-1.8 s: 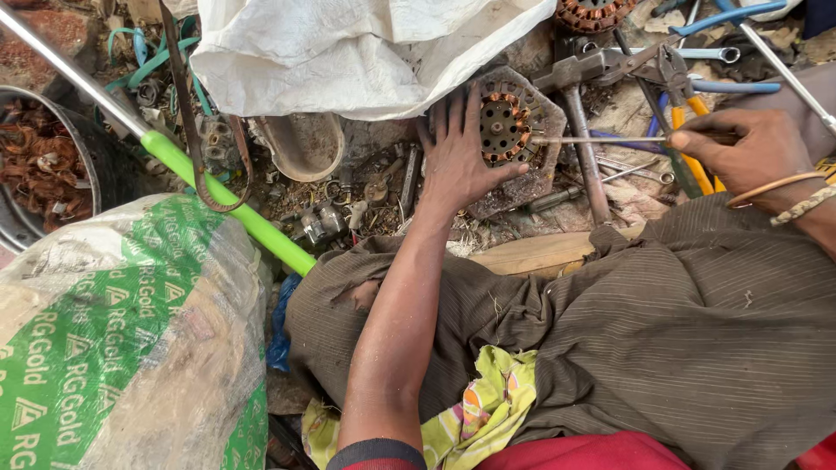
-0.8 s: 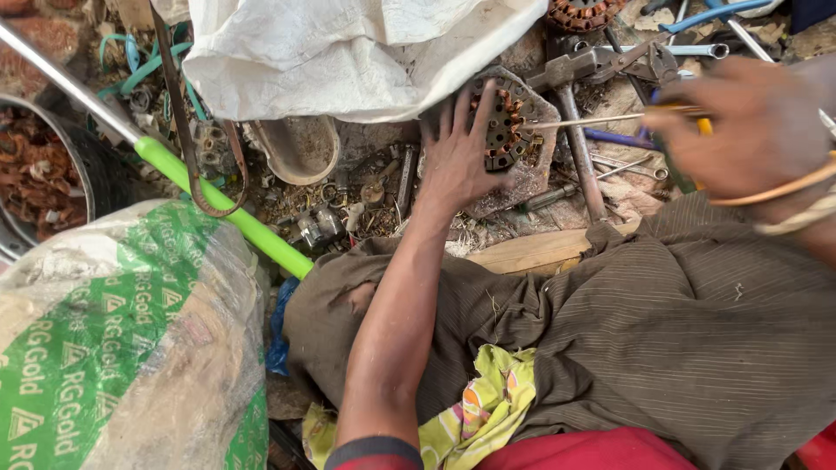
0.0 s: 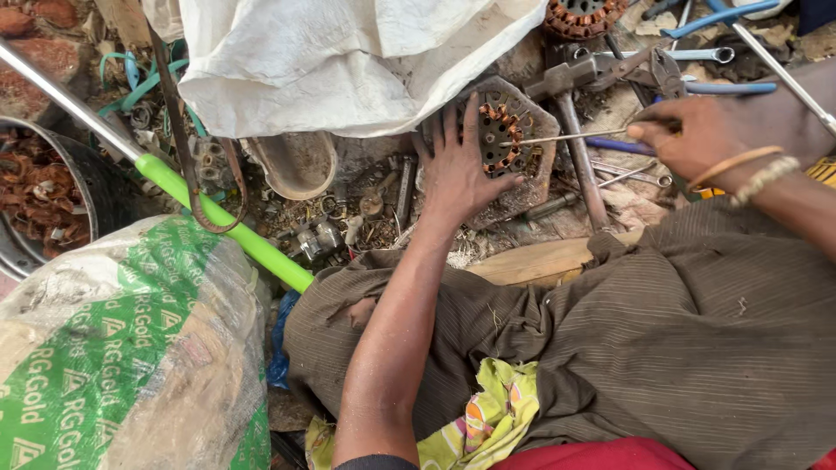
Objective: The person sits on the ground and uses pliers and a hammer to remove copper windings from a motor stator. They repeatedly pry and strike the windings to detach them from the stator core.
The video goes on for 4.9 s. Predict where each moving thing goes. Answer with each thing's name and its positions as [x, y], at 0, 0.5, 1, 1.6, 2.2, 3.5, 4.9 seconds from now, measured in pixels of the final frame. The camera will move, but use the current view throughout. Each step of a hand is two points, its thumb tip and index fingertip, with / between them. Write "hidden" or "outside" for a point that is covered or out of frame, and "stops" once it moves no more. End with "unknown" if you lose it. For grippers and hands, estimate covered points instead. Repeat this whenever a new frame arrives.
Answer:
long thin screwdriver with amber handle: [617, 132] [641, 143] [614, 137] [644, 140] [627, 140] [632, 144] [621, 164]
right hand: [627, 127]/[646, 120] [669, 139]/[694, 124] [635, 138]/[646, 133] [661, 138]/[686, 126] [639, 159]/[642, 148] [648, 137]/[667, 126] [647, 164]/[656, 160]

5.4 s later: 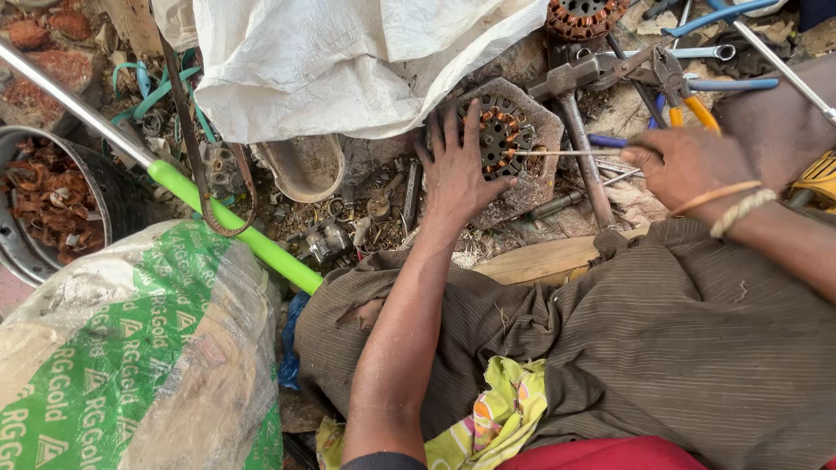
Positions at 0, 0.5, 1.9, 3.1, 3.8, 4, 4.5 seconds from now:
long thin screwdriver with amber handle: [609, 153] [656, 165] [596, 219] stops
yellow-handled pliers: [679, 99] [679, 99] [582, 162] [561, 163] [561, 143] [561, 139] [566, 121]
clump of copper wire: hidden hidden hidden hidden [515, 128] [515, 128] [551, 60]
left hand: [517, 185]/[473, 98] [515, 188]/[475, 98] [496, 189]/[462, 100] [496, 183]/[464, 102] [499, 184]/[466, 100] [499, 181]/[467, 99] [503, 175]/[465, 94]
right hand: [620, 156]/[629, 147] [677, 153]/[690, 141] [586, 168]/[585, 142] [575, 182]/[591, 178] [598, 136]/[569, 105] [593, 127]/[566, 105] [575, 142]/[595, 141]

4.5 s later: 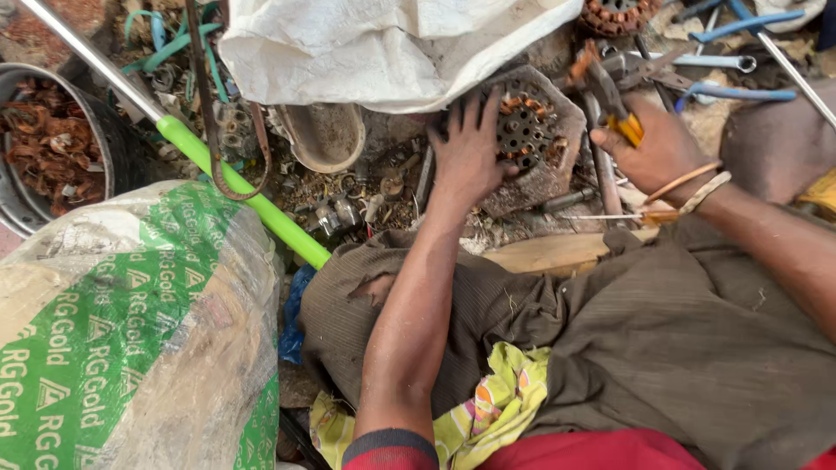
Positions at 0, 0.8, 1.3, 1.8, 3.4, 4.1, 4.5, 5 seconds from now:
round motor stator with copper windings: [525, 128] [517, 126] [513, 133] [512, 133] [520, 131] [520, 131] [511, 136] [508, 135]
yellow-handled pliers: [619, 114] [609, 148] [614, 126] [625, 74] [564, 201] [632, 139] [675, 113] [626, 118]
left hand: [520, 171]/[493, 84] [520, 123]/[518, 140] [495, 101]/[478, 120] [484, 171]/[462, 110] [512, 141]/[514, 151] [179, 44]/[133, 57] [529, 197]/[463, 115] [499, 189]/[468, 97]
right hand: [596, 146]/[614, 147] [599, 171]/[557, 125] [630, 136]/[573, 103] [658, 74]/[586, 69] [548, 223]/[556, 204] [627, 153]/[599, 148] [662, 132]/[648, 121] [632, 127]/[598, 93]

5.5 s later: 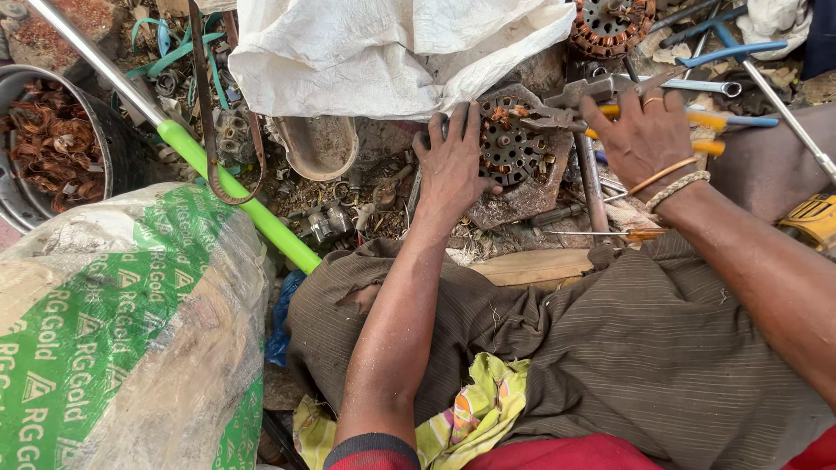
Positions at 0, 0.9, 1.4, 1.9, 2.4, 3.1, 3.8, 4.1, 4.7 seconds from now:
yellow-handled pliers: [605, 124] [584, 163] [654, 118] [605, 151] [578, 156] [575, 163] [566, 169] [577, 156] [575, 161]
clump of copper wire: hidden hidden hidden hidden hidden [523, 121] [497, 133] [433, 124] hidden
left hand: [501, 196]/[472, 105] [265, 100]/[272, 58] [476, 188]/[472, 87] [474, 201]/[484, 103] [485, 201]/[483, 107] [488, 197]/[484, 105] [486, 125]/[495, 116] [431, 89]/[441, 105] [474, 135]/[457, 155]
right hand: [607, 128]/[583, 101] [574, 184]/[580, 157] [644, 107]/[640, 106] [605, 162]/[579, 126] [580, 166]/[547, 138] [551, 173]/[568, 190] [556, 189]/[553, 154] [582, 167]/[552, 126] [577, 177]/[555, 125]

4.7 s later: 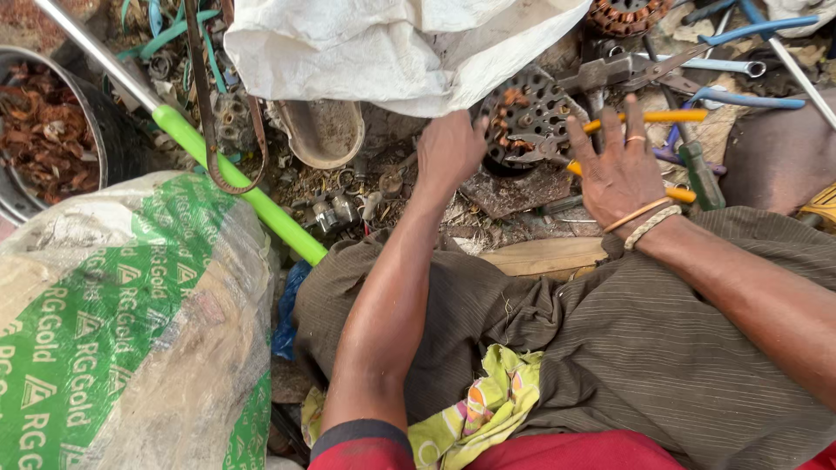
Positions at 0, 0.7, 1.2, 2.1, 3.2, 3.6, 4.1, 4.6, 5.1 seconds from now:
yellow-handled pliers: [590, 146] [578, 173] [570, 190] [618, 136] [608, 141] [579, 138] [573, 164] [564, 187] [614, 178]
clump of copper wire: hidden hidden hidden hidden hidden hidden [502, 137] [507, 149] [557, 127]
left hand: [484, 119]/[465, 140] [492, 136]/[468, 147] [504, 103]/[515, 109] [303, 31]/[255, 10] [502, 176]/[475, 83] [498, 181]/[484, 77] [502, 180]/[486, 80] [499, 175]/[483, 82] [509, 153]/[495, 83]
right hand: [592, 163]/[570, 107] [563, 179]/[584, 187] [560, 195]/[575, 211] [607, 138]/[576, 129] [624, 166]/[584, 119] [593, 157]/[549, 118] [579, 174]/[584, 149] [547, 195]/[561, 212] [595, 183]/[611, 199]

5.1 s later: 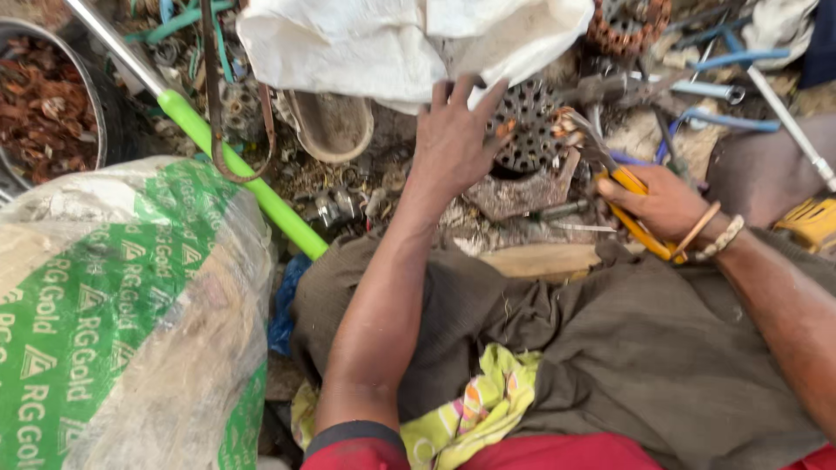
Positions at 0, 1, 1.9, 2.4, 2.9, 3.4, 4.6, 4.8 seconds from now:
yellow-handled pliers: [617, 178] [616, 127] [601, 162] [587, 160] [575, 172] [556, 191] [571, 181] [575, 189]
left hand: [516, 149]/[506, 80] [307, 10]/outside [505, 184]/[500, 85] [509, 179]/[495, 87] [507, 178]/[492, 86] [534, 114]/[522, 129] [493, 125]/[477, 136] [495, 125]/[478, 136]
right hand: [599, 182]/[613, 199] [616, 135]/[587, 131] [600, 179]/[593, 142] [594, 165]/[575, 133] [562, 180]/[573, 197] [554, 198]/[557, 203] [557, 190]/[564, 206] [564, 195]/[566, 207]

